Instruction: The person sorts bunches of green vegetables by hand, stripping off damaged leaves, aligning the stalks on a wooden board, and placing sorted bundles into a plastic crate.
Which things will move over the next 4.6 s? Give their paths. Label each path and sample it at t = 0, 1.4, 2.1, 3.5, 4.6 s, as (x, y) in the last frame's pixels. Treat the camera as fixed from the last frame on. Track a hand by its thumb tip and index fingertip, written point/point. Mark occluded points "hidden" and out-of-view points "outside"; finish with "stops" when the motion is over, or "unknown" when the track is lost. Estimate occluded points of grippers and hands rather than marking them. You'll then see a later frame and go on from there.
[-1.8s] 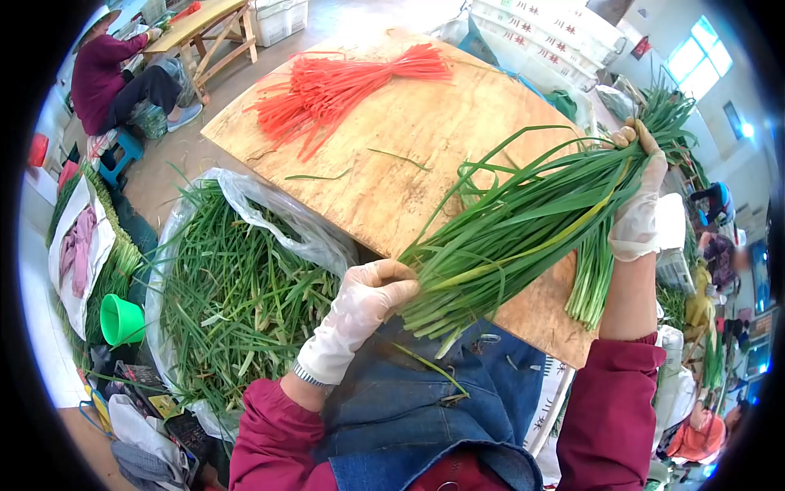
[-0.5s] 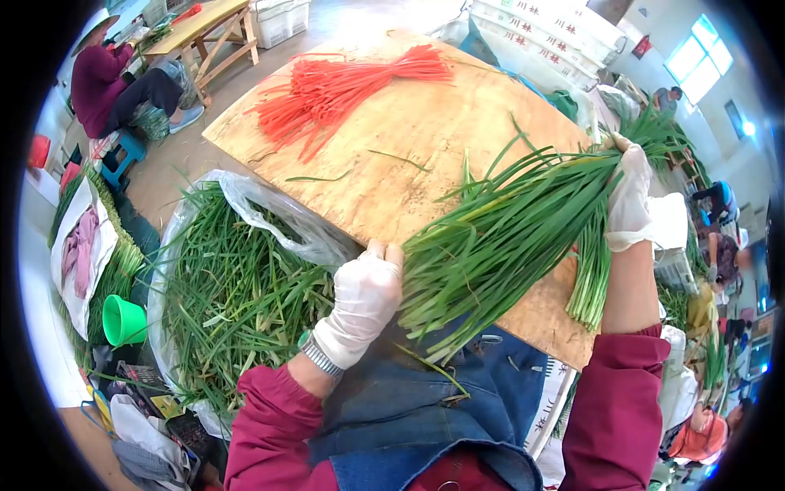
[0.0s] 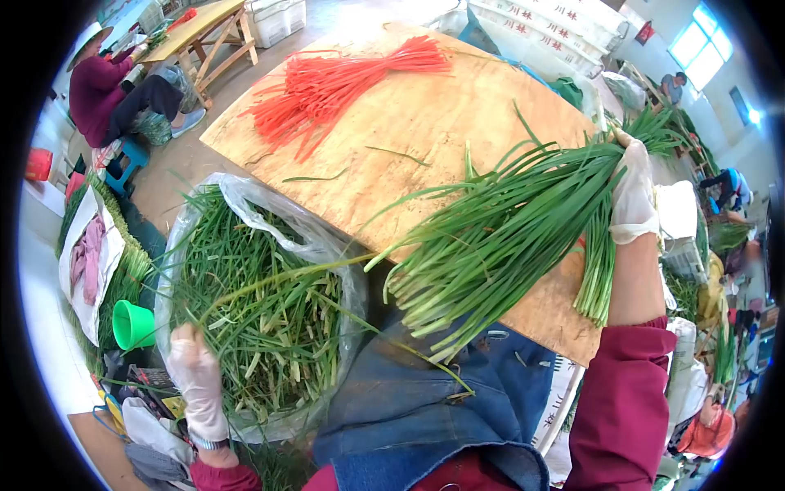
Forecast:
large bunch of green chives: (509, 227) (516, 230) (484, 230) stops
left hand: (196, 335)/(193, 330) (388, 285)/(391, 287) (286, 330)/(282, 317) (335, 340)/(346, 327) (408, 323)/(409, 318)
right hand: (619, 131)/(610, 137) (624, 138)/(614, 141) (604, 142)/(593, 143) (597, 141)/(587, 143) (597, 151)/(586, 153)

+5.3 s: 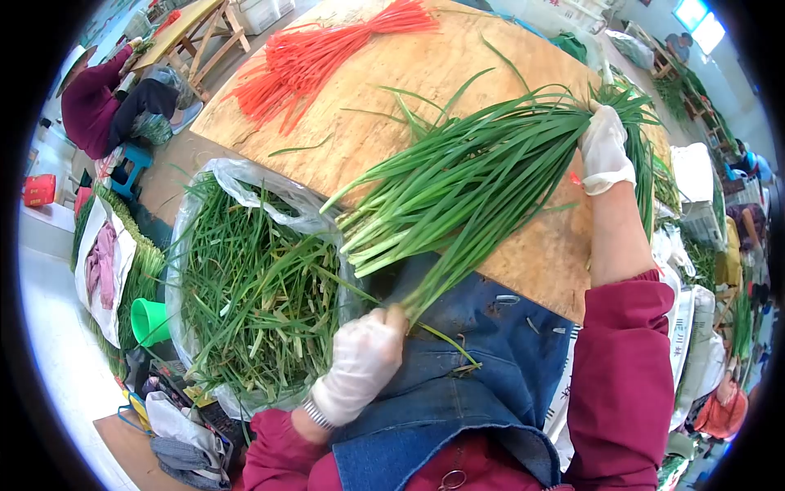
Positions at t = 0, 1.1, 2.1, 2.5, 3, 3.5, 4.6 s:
large bunch of green chives: (476, 182) (460, 177) (443, 148) stops
small handful of green chives: hidden hidden hidden (467, 246) (489, 239) (517, 224) (516, 234)
left hand: (404, 324)/(395, 318) (304, 332)/(307, 310) (371, 324)/(371, 303) (432, 317)/(424, 292) (456, 324)/(458, 321) (496, 290)/(484, 280) (494, 316)/(486, 314)
right hand: (579, 111)/(585, 116) (567, 104)/(576, 111) (573, 15)/(578, 28) (480, 304)/(473, 303) (492, 286)/(473, 293) (502, 304)/(488, 291) (513, 296)/(487, 296)

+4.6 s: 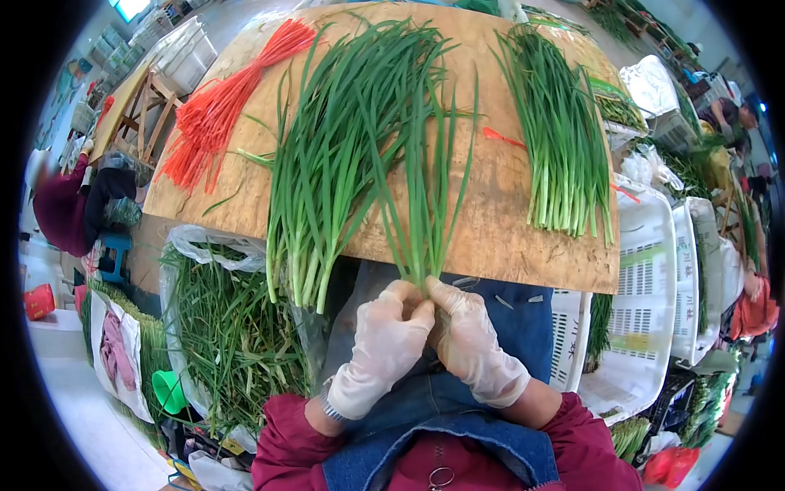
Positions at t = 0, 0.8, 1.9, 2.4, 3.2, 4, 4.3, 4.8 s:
small handful of green chives: (423, 215) (419, 231) (432, 232) (411, 230) (413, 230) (406, 224) (406, 227) (421, 219)
left hand: (424, 305)/(417, 304) (370, 324)/(370, 318) (288, 372)/(289, 376) (377, 347)/(386, 353) (365, 336)/(371, 350) (367, 310)/(362, 310) (368, 306)/(367, 309) (240, 375)/(249, 385)
right hand: (435, 280)/(410, 287) (421, 282)/(401, 285) (411, 278)/(411, 286) (390, 293)/(380, 300) (387, 295)/(387, 302) (369, 275)/(372, 285) (375, 280)/(369, 287) (400, 262)/(390, 267)

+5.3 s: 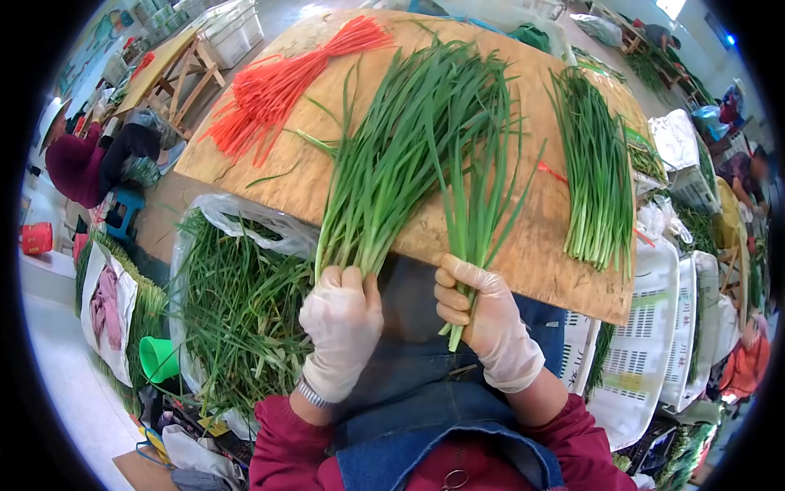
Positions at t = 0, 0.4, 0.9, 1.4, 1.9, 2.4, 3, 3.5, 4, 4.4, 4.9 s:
small handful of green chives: (476, 221) (463, 223) (484, 220) (465, 229) (459, 233) (459, 232) (467, 225) (462, 225) stops
left hand: (370, 280)/(360, 279) (425, 321)/(420, 311) (387, 284)/(379, 280) (416, 317)/(411, 312) (416, 275)/(417, 283) (427, 270)/(422, 275) (388, 289)/(388, 295) (373, 291)/(381, 305) (427, 309)/(420, 303) (425, 298)/(425, 303) (416, 302)/(423, 308)
right hand: (454, 257)/(444, 264) (439, 268)/(427, 277) (455, 272)/(446, 264) (439, 282)/(430, 277) (434, 284)/(433, 285) (439, 272)/(434, 279) (442, 262)/(438, 268) (434, 262)/(430, 268) (427, 265)/(429, 275) stops

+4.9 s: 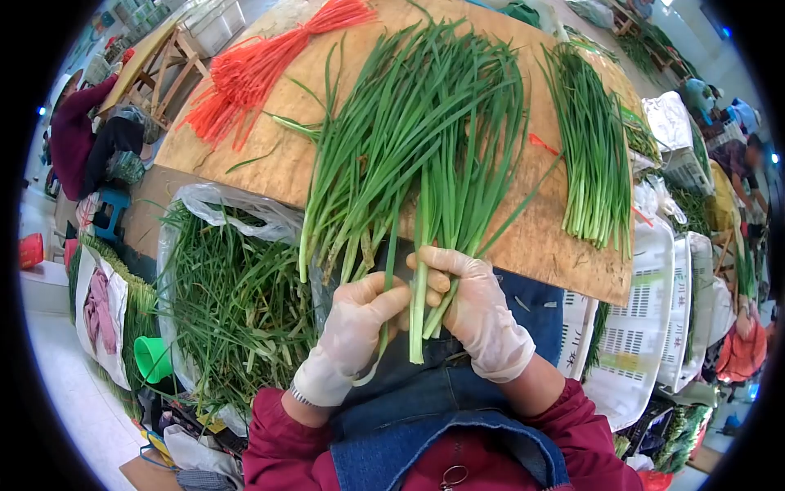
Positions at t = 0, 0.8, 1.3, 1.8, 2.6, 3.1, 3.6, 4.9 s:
small handful of green chives: (451, 206) (456, 200) (457, 196) (488, 177) (462, 192) (495, 183) (475, 182) (491, 179)
left hand: (409, 288)/(417, 294) (316, 366)/(321, 363) (280, 321)/(271, 309) (383, 295)/(372, 284) (404, 280)/(406, 286) (300, 270)/(310, 268) (422, 274)/(417, 260) (221, 349)/(233, 349)
right hand: (426, 248)/(417, 259) (439, 239)/(421, 245) (439, 244)/(413, 236) (448, 246)/(435, 231) (437, 245)/(424, 250) (465, 226)/(461, 230) (445, 237)/(442, 240) (469, 229)/(459, 233)

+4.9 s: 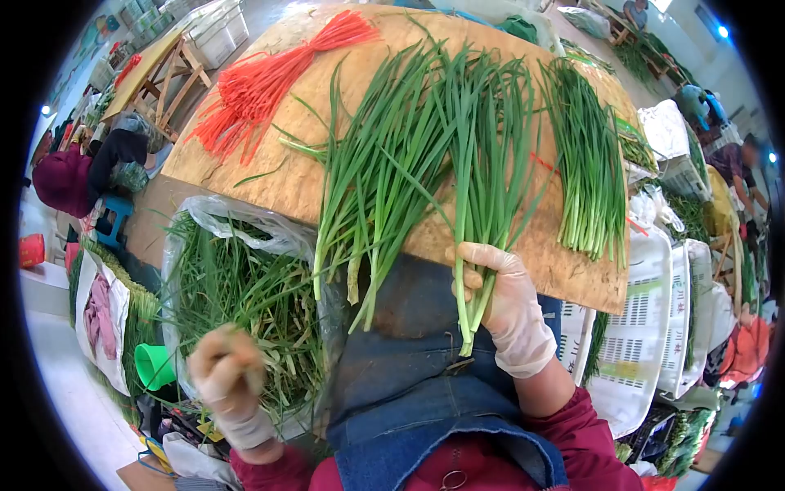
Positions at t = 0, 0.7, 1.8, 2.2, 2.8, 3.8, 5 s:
small handful of green chives: (488, 196) (498, 188) (559, 184) (480, 205) (462, 211) (530, 169) (488, 203)
left hand: (232, 354)/(243, 355) (473, 250)/(477, 233) (364, 277)/(356, 271) (364, 302)/(379, 299) (398, 308)/(401, 314) (283, 297)/(287, 293) (385, 345)/(382, 338)
right hand: (468, 243)/(458, 247) (485, 249)/(469, 255) (571, 234)/(537, 211) (447, 273)/(439, 261) (419, 278)/(425, 285) (526, 223)/(498, 217) (454, 268)/(446, 269)

